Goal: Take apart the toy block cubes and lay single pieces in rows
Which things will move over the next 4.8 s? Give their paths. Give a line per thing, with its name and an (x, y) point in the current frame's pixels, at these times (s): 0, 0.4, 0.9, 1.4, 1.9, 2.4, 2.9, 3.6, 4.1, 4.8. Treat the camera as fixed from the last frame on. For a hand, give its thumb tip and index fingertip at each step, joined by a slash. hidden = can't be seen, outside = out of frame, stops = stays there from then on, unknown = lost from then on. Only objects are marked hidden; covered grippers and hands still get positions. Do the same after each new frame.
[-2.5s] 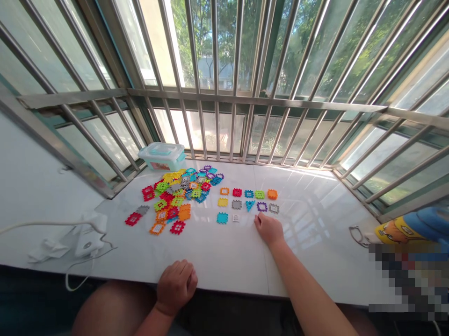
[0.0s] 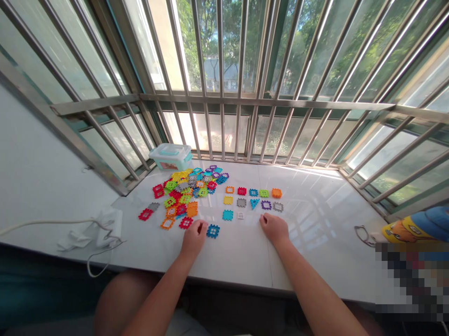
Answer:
dark blue square tile: (213, 231) (213, 231) (224, 234) (258, 191) (253, 190) stops
left hand: (206, 224)/(208, 227) (210, 216)/(209, 222) (209, 209)/(208, 213) stops
right hand: (263, 216)/(265, 223) (238, 231)/(240, 230) (226, 239)/(226, 231) (259, 194)/(261, 187) (256, 195)/(254, 187) (254, 195)/(250, 187) stops

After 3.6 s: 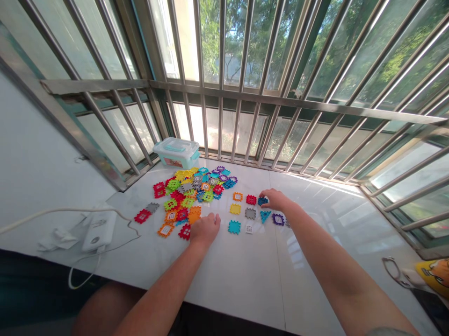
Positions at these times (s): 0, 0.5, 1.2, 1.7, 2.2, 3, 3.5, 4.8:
lime green square tile: (208, 196) (208, 196) (208, 196) (208, 196) (206, 196) (239, 195) (278, 202) (277, 203)
right hand: (262, 206)/(260, 198) (264, 206)/(261, 199) (264, 206)/(261, 198) (218, 204)/(218, 200) (207, 201)/(209, 197) (240, 200)/(241, 190) (280, 206)/(278, 199) (276, 208)/(273, 202)

